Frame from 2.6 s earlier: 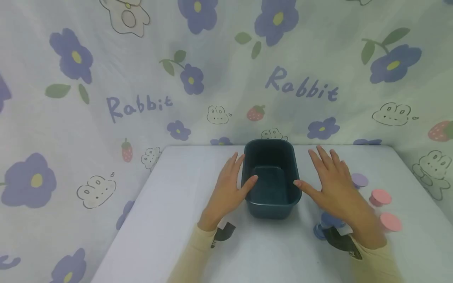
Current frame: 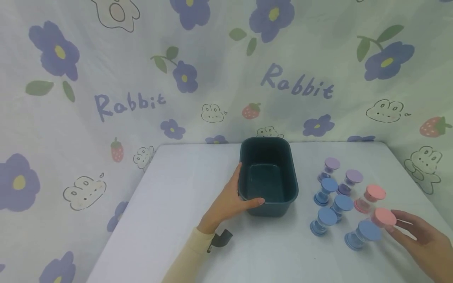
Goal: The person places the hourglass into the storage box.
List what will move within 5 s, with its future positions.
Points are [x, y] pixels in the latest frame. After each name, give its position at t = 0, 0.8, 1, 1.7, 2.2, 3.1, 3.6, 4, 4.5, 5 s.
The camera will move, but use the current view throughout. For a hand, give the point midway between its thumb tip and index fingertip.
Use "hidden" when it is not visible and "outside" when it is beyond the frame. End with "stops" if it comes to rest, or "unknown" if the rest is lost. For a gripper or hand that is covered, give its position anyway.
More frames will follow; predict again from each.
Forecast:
pink hourglass: [379, 220] [379, 221] [381, 221] [401, 210] [388, 195] [337, 166] [311, 157] [294, 151] [275, 148] [261, 147]
right hand: [382, 220] [382, 216] [383, 215] [405, 199] [393, 186] [342, 155] [313, 145] [293, 139] [270, 138] [255, 137]

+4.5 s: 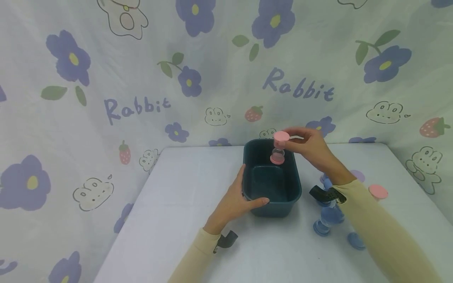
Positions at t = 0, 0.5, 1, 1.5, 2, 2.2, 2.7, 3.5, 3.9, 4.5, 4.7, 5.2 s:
pink hourglass: [280, 148] [265, 147] [259, 151] [256, 156] [256, 161] stops
right hand: [274, 139] [259, 139] [251, 144] [249, 151] [250, 155] [249, 156] [249, 158] [255, 147] [281, 137] [347, 153] [360, 158] [374, 174]

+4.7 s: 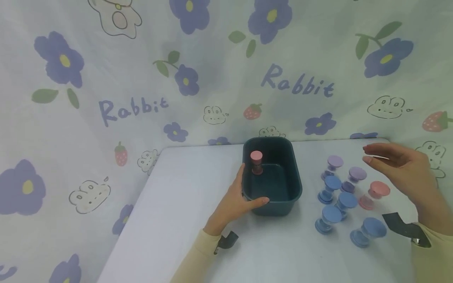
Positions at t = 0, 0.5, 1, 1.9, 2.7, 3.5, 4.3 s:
pink hourglass: [373, 196] [373, 196] [373, 196] [376, 198] [375, 193] [384, 179] [346, 163]
right hand: [362, 155] [376, 171] [377, 179] [369, 190] [377, 185] [391, 167] [352, 149]

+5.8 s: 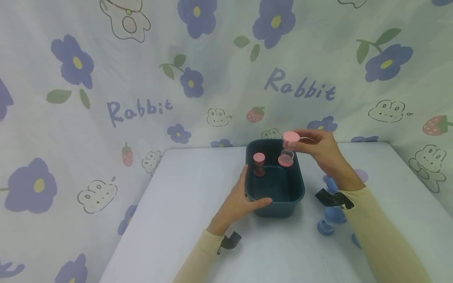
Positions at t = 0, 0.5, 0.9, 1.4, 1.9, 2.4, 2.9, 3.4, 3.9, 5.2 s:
pink hourglass: [289, 149] [275, 154] [269, 154] [263, 162] [261, 168] [259, 173] stops
right hand: [284, 139] [271, 144] [262, 145] [256, 155] [252, 162] [252, 166] [252, 169] [252, 171] [254, 171] [357, 152]

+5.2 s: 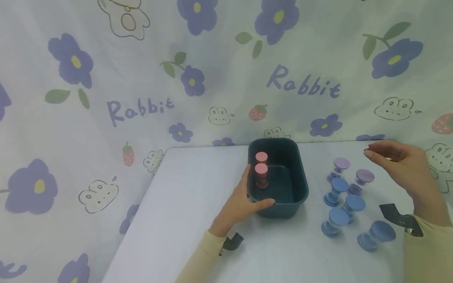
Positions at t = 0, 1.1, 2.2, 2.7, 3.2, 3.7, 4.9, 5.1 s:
purple hourglass: [360, 182] [360, 182] [361, 181] [363, 175] [365, 170] [362, 168] [313, 153] [304, 149]
right hand: [362, 151] [361, 170] [359, 176] [360, 168] [363, 163] [362, 159] [312, 141] [302, 138]

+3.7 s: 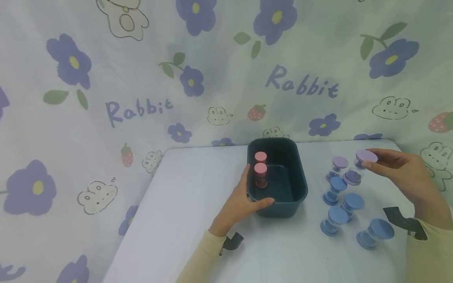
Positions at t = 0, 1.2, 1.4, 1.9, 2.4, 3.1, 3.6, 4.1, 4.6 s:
purple hourglass: [360, 167] [312, 152] [303, 149] [286, 144] [279, 147] [273, 153] [272, 158] [272, 162] [273, 163]
right hand: [360, 159] [311, 141] [301, 138] [281, 133] [271, 139] [265, 146] [264, 151] [265, 155] [266, 156]

